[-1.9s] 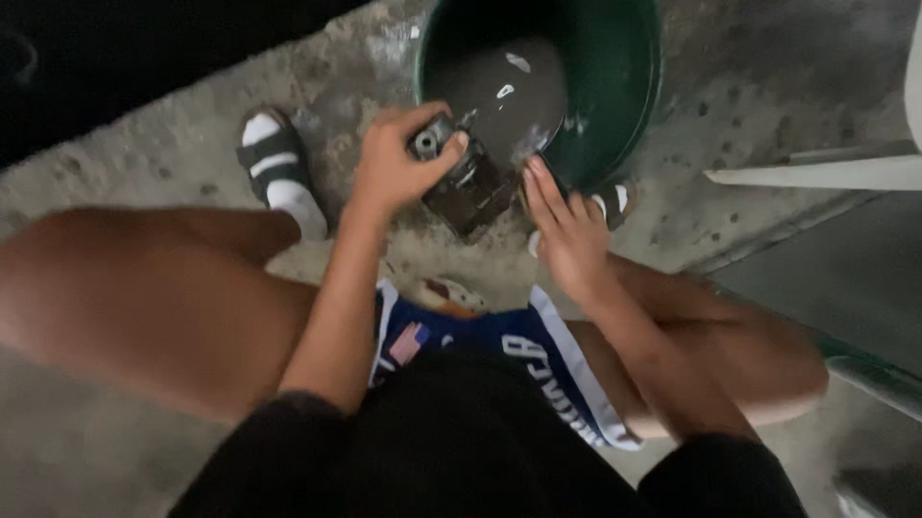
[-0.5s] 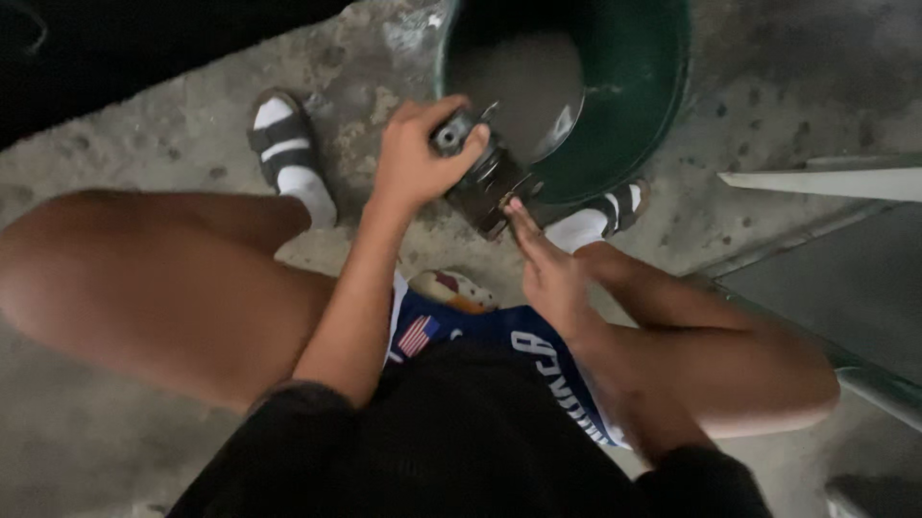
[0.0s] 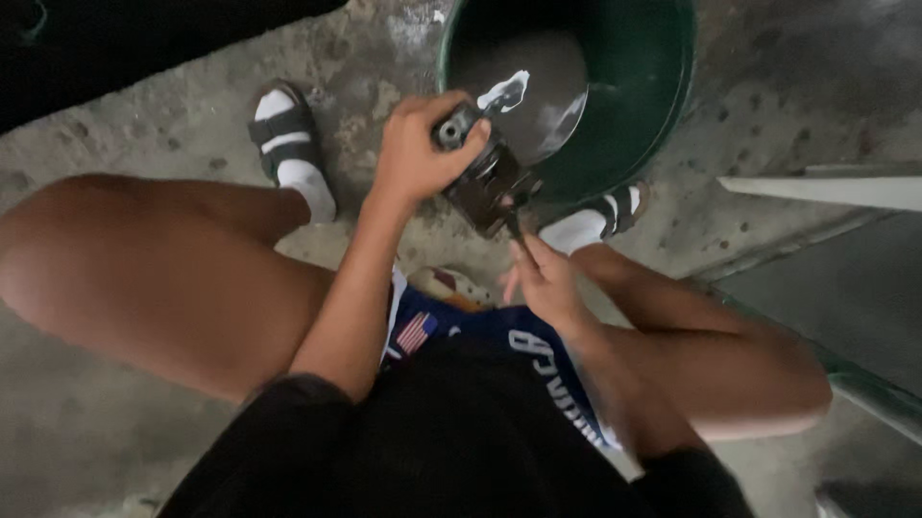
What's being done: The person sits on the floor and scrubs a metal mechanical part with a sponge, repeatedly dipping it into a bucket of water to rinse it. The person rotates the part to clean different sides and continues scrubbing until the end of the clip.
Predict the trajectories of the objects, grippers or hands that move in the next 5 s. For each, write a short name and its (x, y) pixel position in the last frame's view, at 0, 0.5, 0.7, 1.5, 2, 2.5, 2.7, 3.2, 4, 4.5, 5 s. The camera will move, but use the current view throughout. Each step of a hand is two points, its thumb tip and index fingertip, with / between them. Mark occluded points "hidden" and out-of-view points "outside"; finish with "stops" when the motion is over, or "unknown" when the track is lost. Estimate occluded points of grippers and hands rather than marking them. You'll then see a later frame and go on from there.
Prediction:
thin dark scouring sponge: (519, 232) (520, 232) (511, 205) (513, 220) (505, 221) (512, 217) (514, 219) (516, 223) hidden hidden hidden
right hand: (517, 252)/(505, 215) (518, 245)/(509, 208) (547, 242)/(524, 206) (516, 246)/(499, 209) (515, 238)/(494, 198) (531, 241)/(507, 199) (531, 245)/(512, 203) (526, 247)/(515, 225) (537, 240)/(514, 201) (538, 234)/(522, 188) (541, 239)/(522, 185)

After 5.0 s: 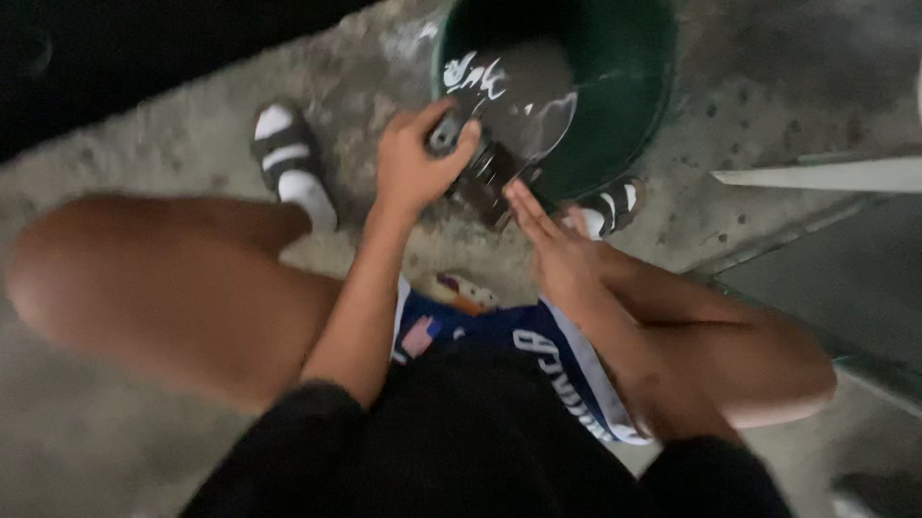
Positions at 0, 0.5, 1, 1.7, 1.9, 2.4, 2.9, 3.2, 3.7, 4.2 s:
right hand: (538, 241)/(516, 188) (535, 237)/(514, 196) (540, 244)/(509, 193) (541, 242)/(515, 197) (543, 234)/(520, 191) (550, 230)/(516, 189) (542, 244)/(520, 196) (525, 239)/(514, 195) (526, 243)/(508, 211) (536, 244)/(509, 202)

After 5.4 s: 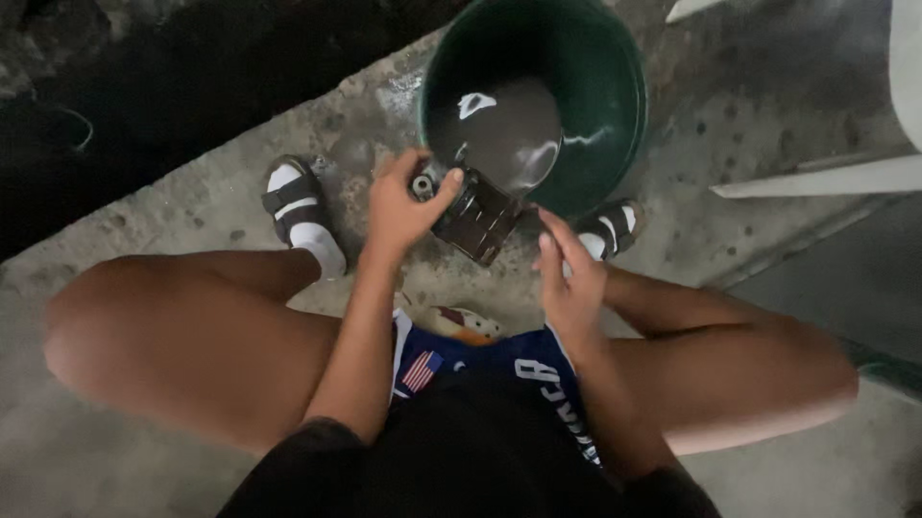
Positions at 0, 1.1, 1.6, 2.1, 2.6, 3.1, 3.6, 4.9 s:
metal mechanical part: (465, 210) (465, 194) (504, 155) (595, 144) (506, 79) (456, 157) (509, 187) (477, 179)
thin dark scouring sponge: (540, 220) hidden hidden hidden hidden hidden hidden (567, 137)
left hand: (458, 175)/(431, 156) (456, 153)/(420, 165) (539, 183)/(475, 137) (601, 207)/(625, 92) (511, 87)/(437, 54) (436, 126)/(398, 142) (550, 198)/(514, 143) (409, 157)/(398, 164)
right hand: (547, 234)/(548, 208) (485, 151)/(475, 151) (575, 102)/(559, 89) (718, 41)/(683, 27) outside (483, 102)/(479, 104) (588, 118)/(526, 120) (561, 140)/(565, 128)

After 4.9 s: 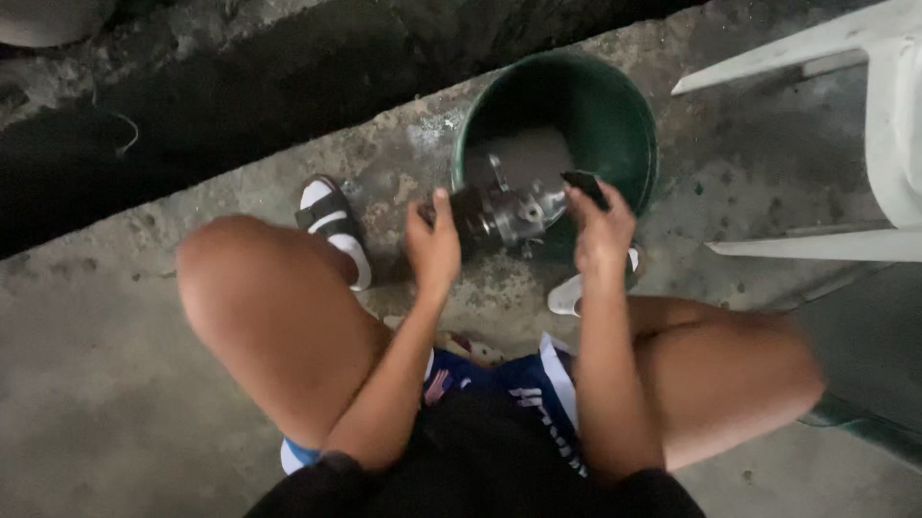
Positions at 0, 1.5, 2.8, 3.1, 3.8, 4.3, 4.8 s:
metal mechanical part: (498, 216) (517, 218) (518, 237) (518, 236) (521, 238) (521, 237) (522, 244)
thin dark scouring sponge: (582, 187) (562, 173) hidden hidden hidden hidden hidden
left hand: (441, 190)/(427, 196) (477, 204)/(465, 212) (485, 221)/(471, 232) stops
right hand: (576, 189)/(580, 179) (556, 181)/(554, 165) (517, 309)/(493, 273) (518, 310)/(493, 276) (514, 302)/(494, 265) (513, 311)/(502, 285) (523, 320)/(499, 275)

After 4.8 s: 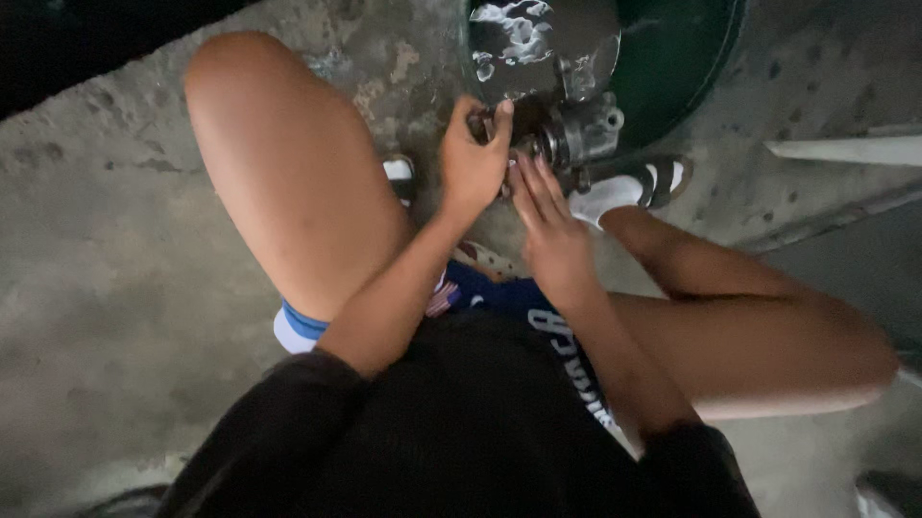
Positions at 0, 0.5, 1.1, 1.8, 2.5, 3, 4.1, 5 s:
metal mechanical part: (547, 132) (550, 130) (549, 129) (542, 135) (534, 135) (530, 124) (526, 137) (534, 114)
left hand: (505, 102)/(487, 115) (506, 104)/(486, 116) (504, 105)/(484, 122) (497, 109)/(478, 129) (493, 112)/(477, 129) (487, 102)/(471, 115) (487, 115)/(471, 134) (492, 91)/(474, 106)
right hand: (541, 225)/(517, 171) (542, 214)/(514, 164) (532, 221)/(514, 176) (532, 224)/(510, 172) (518, 214)/(508, 160) (519, 204)/(504, 151) (524, 213)/(501, 171) (537, 209)/(506, 170)

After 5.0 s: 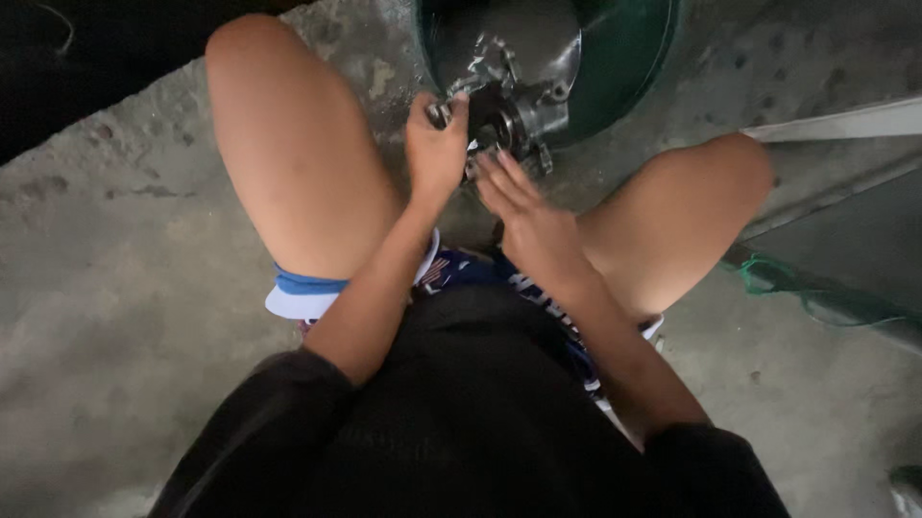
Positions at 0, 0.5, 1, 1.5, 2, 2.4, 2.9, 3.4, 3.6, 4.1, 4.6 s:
metal mechanical part: (504, 115) (510, 114) (515, 116) (516, 119) (502, 123) (494, 130) (489, 113) (483, 96) (482, 96) (486, 91) (491, 98)
left hand: (460, 96)/(446, 113) (464, 93)/(450, 113) (470, 96)/(455, 112) (469, 100)/(452, 115) (463, 103)/(449, 117) (454, 104)/(437, 128) (452, 89)/(442, 98) (456, 64)/(434, 85) (461, 50)/(437, 71) (460, 43)/(435, 65) (465, 62)/(442, 77)
right hand: (511, 204)/(476, 168) (512, 202)/(478, 162) (510, 209)/(477, 164) (511, 208)/(474, 163) (505, 212)/(474, 168) (502, 217)/(472, 168) (495, 199)/(470, 155) (473, 157)/(452, 108) (456, 131)/(435, 85) (454, 133)/(440, 90) (444, 134)/(436, 89)

